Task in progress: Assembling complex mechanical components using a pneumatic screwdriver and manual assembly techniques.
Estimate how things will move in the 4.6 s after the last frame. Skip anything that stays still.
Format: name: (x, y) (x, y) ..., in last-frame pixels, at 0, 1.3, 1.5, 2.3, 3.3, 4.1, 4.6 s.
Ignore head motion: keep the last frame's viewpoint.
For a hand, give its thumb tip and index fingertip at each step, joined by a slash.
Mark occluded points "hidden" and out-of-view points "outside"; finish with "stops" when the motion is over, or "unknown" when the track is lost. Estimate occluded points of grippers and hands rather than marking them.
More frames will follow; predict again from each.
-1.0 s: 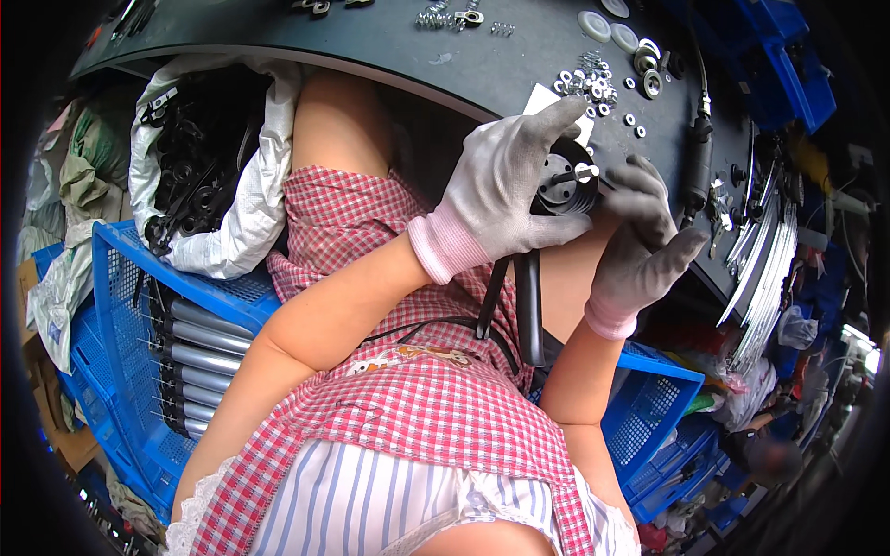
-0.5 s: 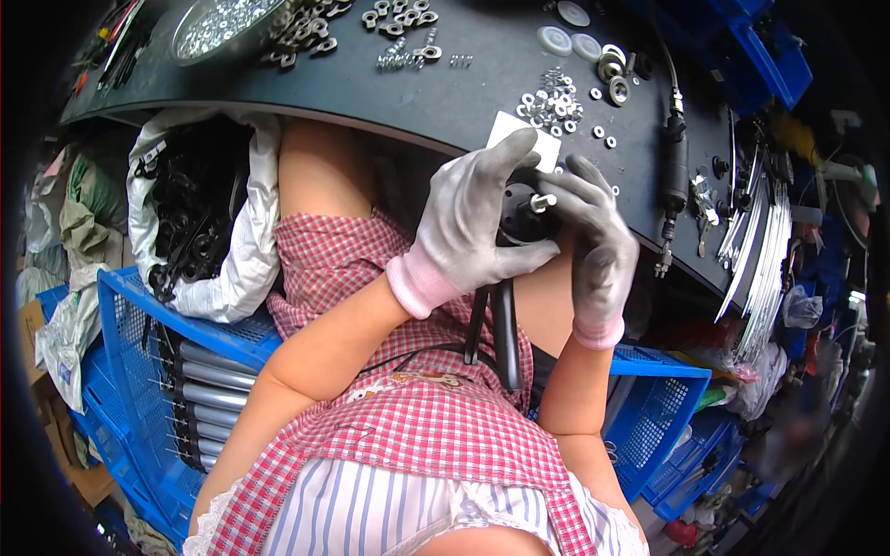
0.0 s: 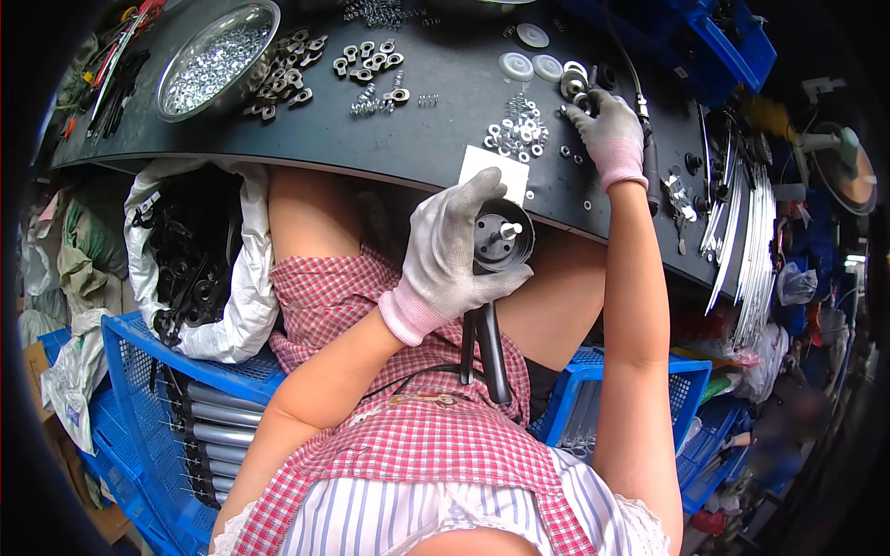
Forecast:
round metal cup washer: (584, 101) (510, 231) hidden hidden hidden hidden hidden
white plastic disc: (516, 65) (517, 63) (520, 62) (515, 226) (524, 230) stops
right hand: (570, 112)/(589, 102) (515, 73)/(522, 41) (521, 74)/(526, 37) (574, 170)/(575, 158) (546, 237)/(547, 215) (531, 241)/(537, 203) (585, 216)/(556, 177)

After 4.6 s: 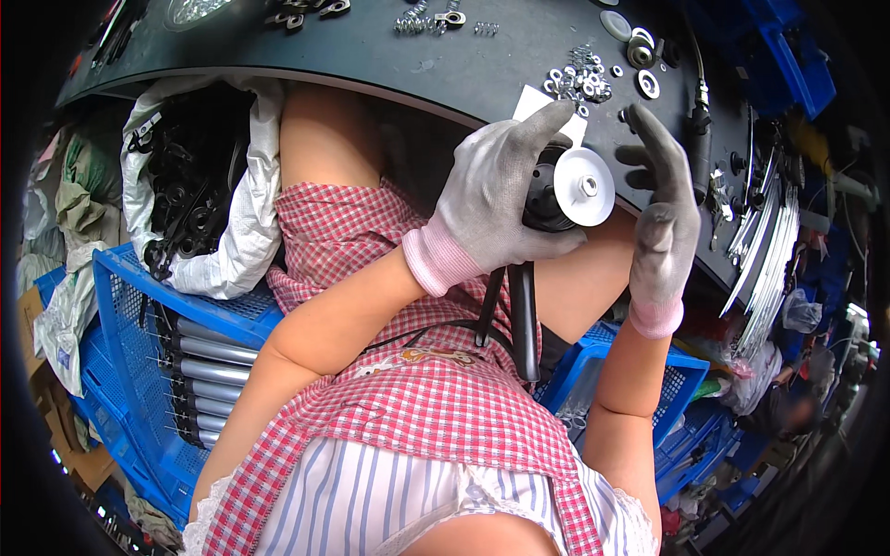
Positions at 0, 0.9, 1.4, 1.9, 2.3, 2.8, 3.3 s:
black caulking gun frame with steel rod: (551, 195) (545, 193) (544, 167) (706, 527) (773, 378) (682, 262) (501, 141)
white plastic disc: (584, 186) (577, 182) (575, 151) outside (806, 480) hidden hidden
small steel nut: (590, 185) (580, 180) (577, 150) hidden hidden hidden hidden
left hand: (560, 224)/(569, 99) (566, 229)/(561, 105) (568, 215)/(554, 92) (558, 345)/(561, 331) (501, 317)/(513, 313) (608, 261)/(632, 234) (428, 177)/(468, 136)
right hand: (669, 193)/(625, 142) (640, 219)/(616, 163) (512, 237)/(490, 209) (675, 494)/(673, 463) (733, 369)/(715, 360) (591, 305)/(628, 282) (579, 376)/(573, 366)

